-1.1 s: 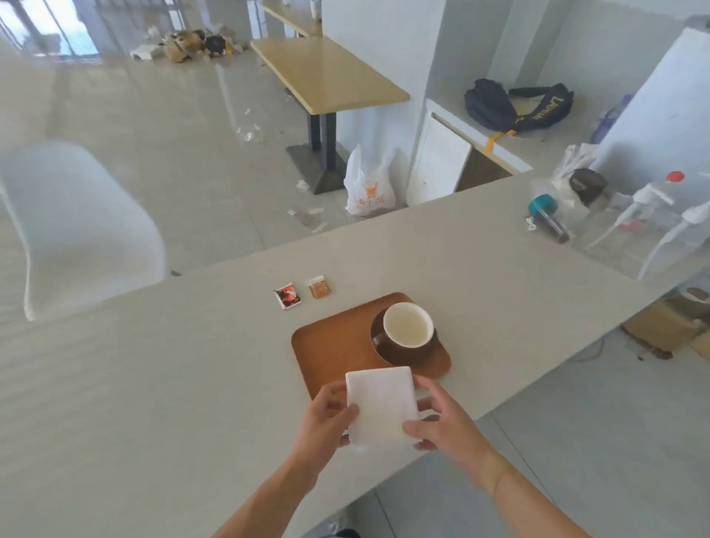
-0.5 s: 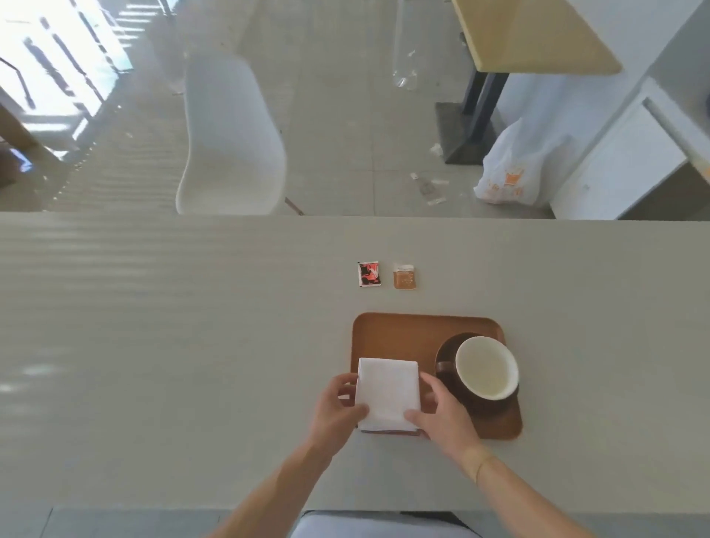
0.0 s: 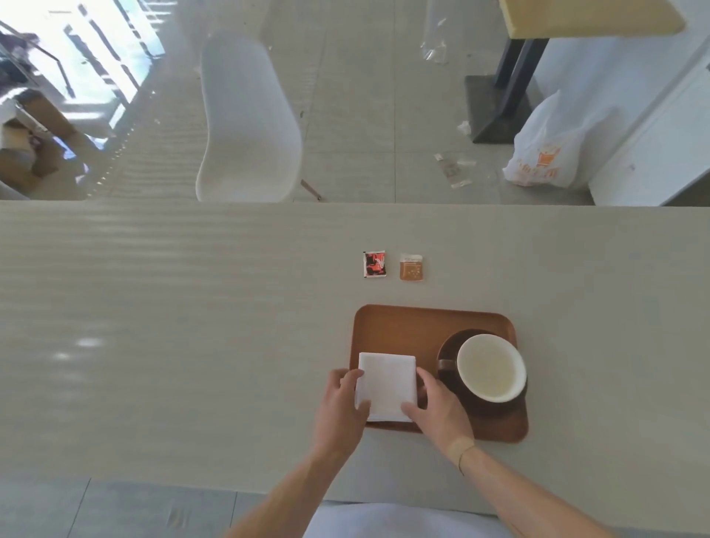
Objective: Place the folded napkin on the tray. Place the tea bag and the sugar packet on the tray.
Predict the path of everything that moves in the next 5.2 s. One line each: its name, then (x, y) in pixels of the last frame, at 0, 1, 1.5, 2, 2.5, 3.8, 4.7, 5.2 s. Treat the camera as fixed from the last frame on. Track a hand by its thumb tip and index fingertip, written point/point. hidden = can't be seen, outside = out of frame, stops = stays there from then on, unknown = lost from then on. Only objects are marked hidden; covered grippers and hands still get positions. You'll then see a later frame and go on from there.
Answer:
red and black tea bag packet: (375, 264) (375, 264) (375, 264) (376, 265) (376, 267) (377, 329) stops
brown sugar packet: (412, 267) (412, 267) (412, 267) (409, 269) (411, 272) (403, 328) stops
left hand: (364, 402)/(362, 373) (360, 369)/(359, 356) (366, 271)/(362, 258) (374, 268)/(373, 248) (366, 262)/(372, 253) (366, 323)/(368, 315) (378, 341)/(379, 312) (379, 341)/(380, 312)
right hand: (401, 400)/(417, 366) (392, 372)/(399, 361) (423, 276)/(423, 263) (408, 268)/(408, 250) (419, 270)/(420, 256) (406, 320)/(405, 308) (403, 341)/(400, 313) (405, 338)/(400, 311)

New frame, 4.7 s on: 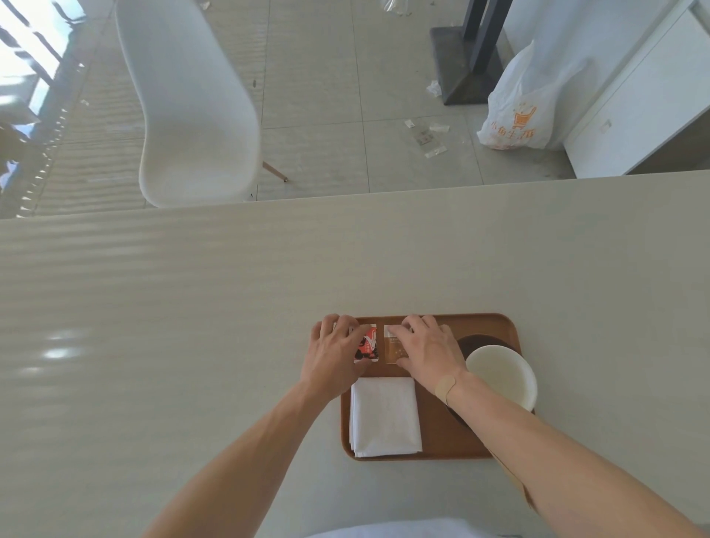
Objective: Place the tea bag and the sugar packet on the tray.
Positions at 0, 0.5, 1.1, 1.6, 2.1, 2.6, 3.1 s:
left hand: (369, 360)/(368, 326) (370, 360)/(368, 325) (368, 359)/(368, 326) (367, 360)/(367, 327) (370, 359)/(367, 326) (365, 446)/(360, 401) (364, 439)/(358, 393)
right hand: (398, 356)/(391, 324) (399, 352)/(390, 322) (395, 355)/(390, 323) (396, 355)/(390, 323) (395, 353)/(389, 321) (398, 461)/(397, 419) (402, 453)/(403, 414)

